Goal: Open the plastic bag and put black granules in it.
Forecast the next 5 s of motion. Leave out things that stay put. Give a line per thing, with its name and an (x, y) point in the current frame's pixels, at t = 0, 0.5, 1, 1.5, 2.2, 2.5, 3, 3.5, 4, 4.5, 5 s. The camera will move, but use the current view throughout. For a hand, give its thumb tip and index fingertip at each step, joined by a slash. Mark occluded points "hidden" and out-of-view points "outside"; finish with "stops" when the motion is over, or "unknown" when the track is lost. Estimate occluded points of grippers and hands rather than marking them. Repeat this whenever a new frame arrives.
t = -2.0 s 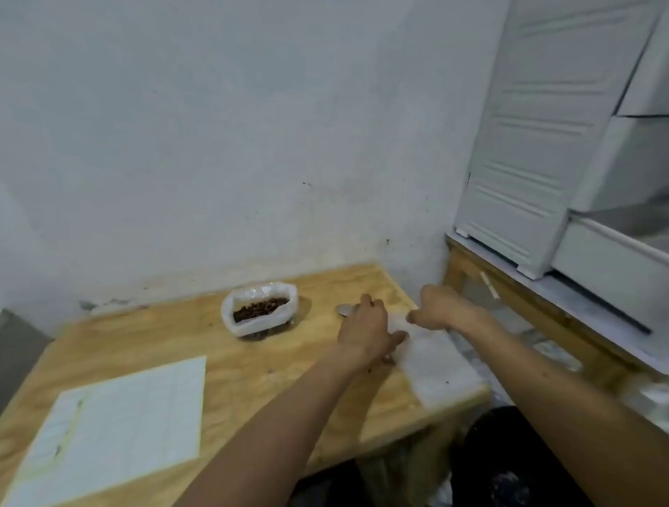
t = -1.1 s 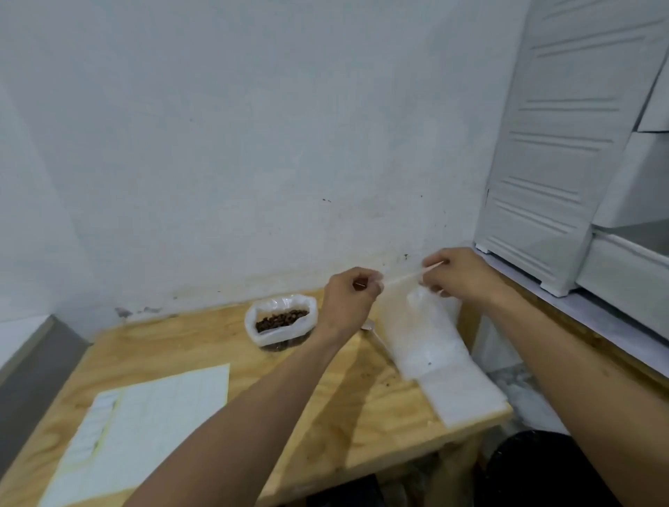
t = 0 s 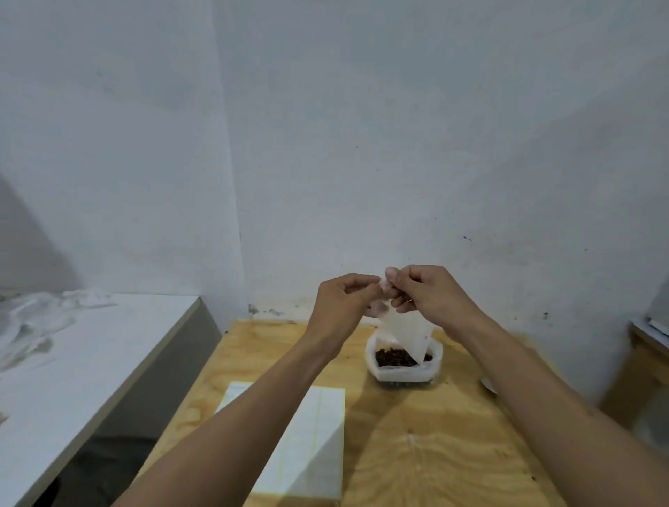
translucent zip plastic bag: (403, 322) (385, 307) (389, 291) (374, 300) (377, 310) (375, 318) (402, 329) (409, 338) (339, 337) (337, 341) (335, 343)
metal spoon: (490, 388) (490, 388) (490, 388) (490, 388) (490, 388) (490, 388) (490, 388) (506, 393) (447, 300) (427, 320) (436, 330)
left hand: (384, 287)/(382, 289) (361, 292)/(367, 296) (414, 313)/(383, 262) (392, 330)/(367, 271) (403, 332)/(383, 280) (396, 332)/(377, 286) (435, 335)/(411, 285) (443, 345)/(419, 296) (385, 322)/(357, 280) (381, 327)/(354, 286) (378, 339)/(356, 291)
right hand: (387, 268)/(387, 290) (393, 287)/(408, 292) (407, 291)/(400, 292) (383, 292)/(393, 283) (383, 314)/(376, 313) (390, 306)/(380, 302) (496, 361)/(498, 358) (512, 400)/(524, 402) (469, 308)/(473, 325) (443, 302)/(442, 313) (454, 314)/(444, 321)

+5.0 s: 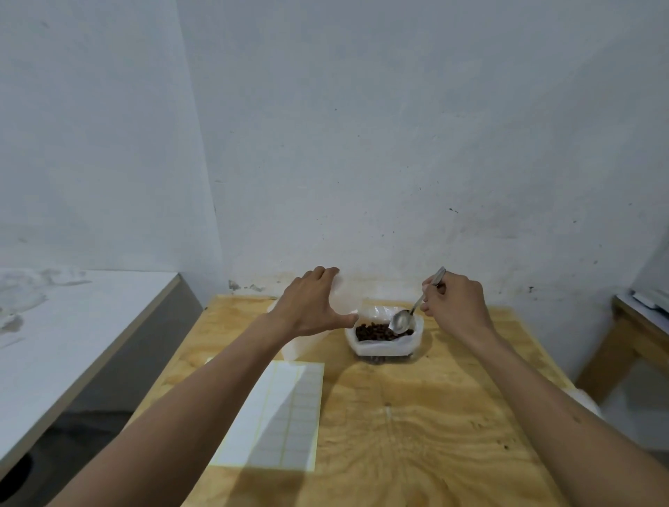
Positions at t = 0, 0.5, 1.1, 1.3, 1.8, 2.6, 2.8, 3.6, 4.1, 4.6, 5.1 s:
translucent zip plastic bag: (311, 319) (320, 323) (315, 325) (307, 329) (308, 344) (300, 337) (298, 336) (294, 334) (292, 333) (280, 326) (282, 323)
metal spoon: (417, 304) (414, 312) (382, 267) (395, 258) (402, 319) (368, 264) (384, 255) (387, 326) (403, 287) (352, 261) (385, 270)
left hand: (357, 314)/(336, 266) (358, 323)/(339, 274) (357, 317)/(335, 276) (350, 316)/(328, 276) (357, 328)/(336, 286) (349, 317)/(327, 282) (348, 317)/(324, 280) (339, 311)/(315, 275) (339, 312)/(317, 273) (325, 302)/(300, 272) (324, 292)/(297, 266)
right hand: (435, 288)/(425, 295) (432, 304)/(427, 308) (398, 253)/(391, 258) (414, 240)/(406, 245) (418, 310)/(409, 316) (389, 248)/(381, 252) (407, 237)/(398, 242) (407, 322)/(403, 327) (424, 281)/(422, 287) (372, 249)/(367, 251) (406, 258)/(399, 259)

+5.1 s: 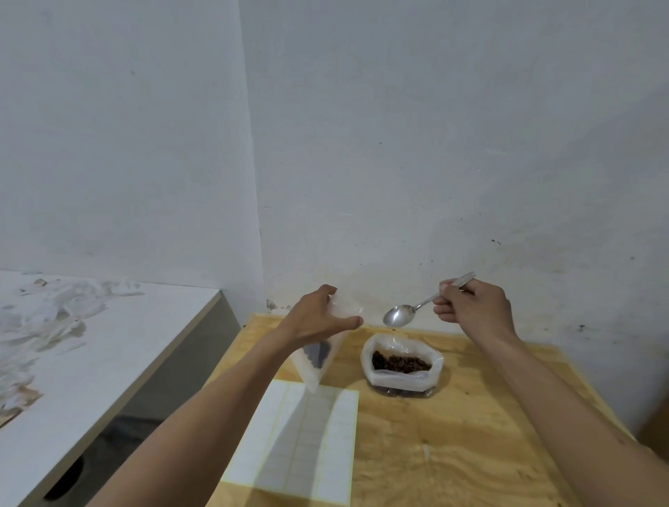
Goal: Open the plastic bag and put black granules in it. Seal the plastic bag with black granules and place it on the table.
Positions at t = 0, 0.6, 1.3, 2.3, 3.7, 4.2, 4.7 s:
translucent zip plastic bag: (319, 347) (359, 331) (365, 326) (370, 337) (314, 349) (315, 345) (319, 350)
metal spoon: (428, 301) (425, 363) stops
left hand: (362, 319)/(335, 291) (390, 282)/(349, 276) (352, 277)/(355, 282) (367, 275)/(367, 289) (297, 351)/(295, 352) (303, 346)/(298, 354) (326, 321)/(326, 310)
right hand: (448, 289)/(440, 290) (441, 339)/(483, 325) (380, 306)/(381, 305) (384, 286)/(387, 296) (326, 348)/(333, 358) (327, 344)/(334, 349) (370, 309)/(377, 300)

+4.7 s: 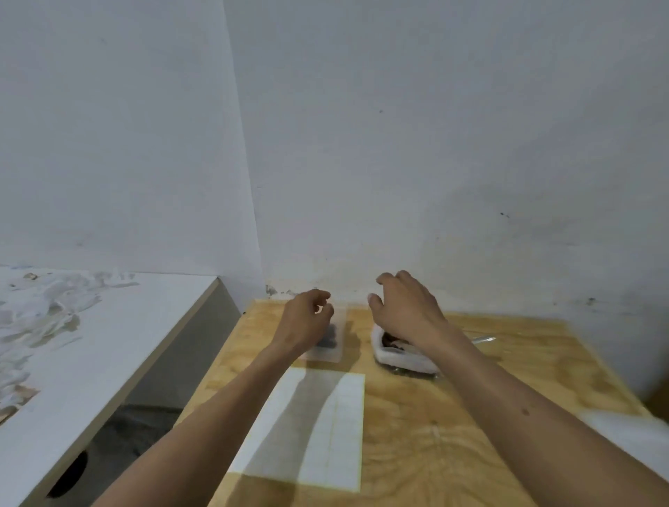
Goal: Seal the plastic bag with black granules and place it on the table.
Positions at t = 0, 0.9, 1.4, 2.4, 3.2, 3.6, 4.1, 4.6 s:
translucent zip plastic bag: hidden outside outside (532, 327) (465, 324) (439, 316) (426, 301) (422, 287)
left hand: (328, 305)/(328, 294) (660, 497)/(592, 423) (630, 454)/(604, 406) (523, 293)/(515, 300) (438, 293)/(431, 288) (421, 294)/(425, 287) (411, 299)/(420, 296) (408, 289)/(414, 287)
right hand: (373, 291)/(381, 282) (654, 472)/outside outside (560, 272)/(553, 304) (451, 278)/(442, 291) (428, 273)/(425, 291) (439, 292)/(431, 299) (430, 274)/(432, 279)

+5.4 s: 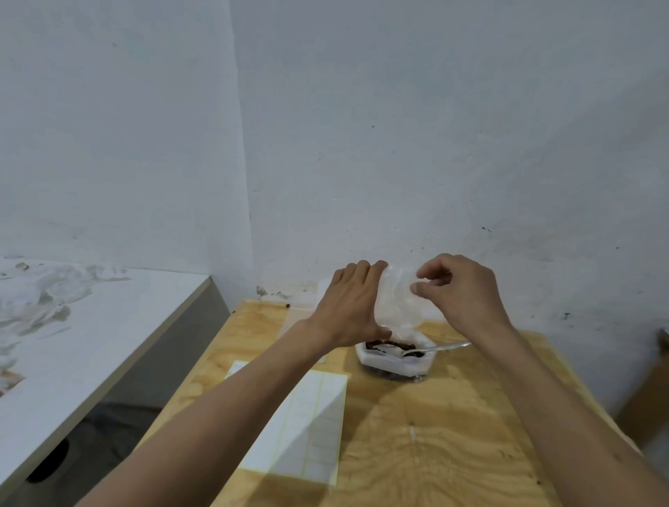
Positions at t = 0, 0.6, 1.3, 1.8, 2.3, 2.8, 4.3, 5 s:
translucent zip plastic bag: (395, 299) (390, 312) (341, 332) (342, 358) (350, 368) (339, 347) (352, 346) (348, 352)
metal spoon: (426, 349) (426, 349) (426, 349) (424, 330) (432, 343) (444, 319) (444, 328) (431, 276)
left hand: (391, 332)/(385, 265) (407, 340)/(387, 289) (380, 324)/(353, 290) (385, 347)/(357, 323) (404, 347)/(374, 338) (385, 333)/(360, 301) (396, 319)/(364, 314) (394, 331)/(366, 322)
right hand: (411, 288)/(417, 280) (397, 312)/(403, 319) (431, 304)/(434, 305) (439, 311)/(442, 324) (456, 325)/(447, 345) (477, 309)/(470, 322) (476, 316)/(466, 332) (459, 248)/(453, 272)

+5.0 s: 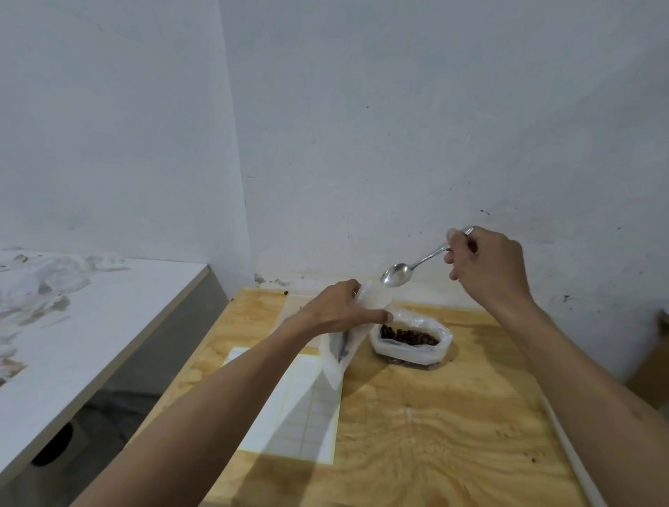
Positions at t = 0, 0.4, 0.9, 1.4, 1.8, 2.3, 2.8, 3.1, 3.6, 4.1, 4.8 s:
translucent zip plastic bag: (345, 337) (358, 342) (342, 325) (322, 326) (319, 326) (341, 319) (366, 299) (365, 290) (356, 310) (349, 315) (343, 291)
metal spoon: (426, 258) (444, 322) (444, 305) (401, 271) (408, 253) (445, 317) (425, 340) stops
left hand: (390, 315)/(363, 307) (402, 316)/(371, 314) (387, 299)/(355, 299) (368, 308)/(341, 303) (362, 298)/(335, 296) (379, 287)/(353, 287) (395, 244)/(366, 261) (347, 236)/(354, 247) (354, 247)/(356, 263) (352, 248)/(356, 264) (323, 235)/(326, 254)
right hand: (456, 230)/(449, 255) (469, 301)/(470, 329) (481, 293)/(469, 309) (433, 250)/(423, 270) (440, 234)/(430, 253) (474, 299)/(466, 322) (367, 316)/(380, 293) (365, 331)/(362, 315) (374, 270)/(378, 266) (364, 261)/(367, 274) (367, 267)/(367, 274)

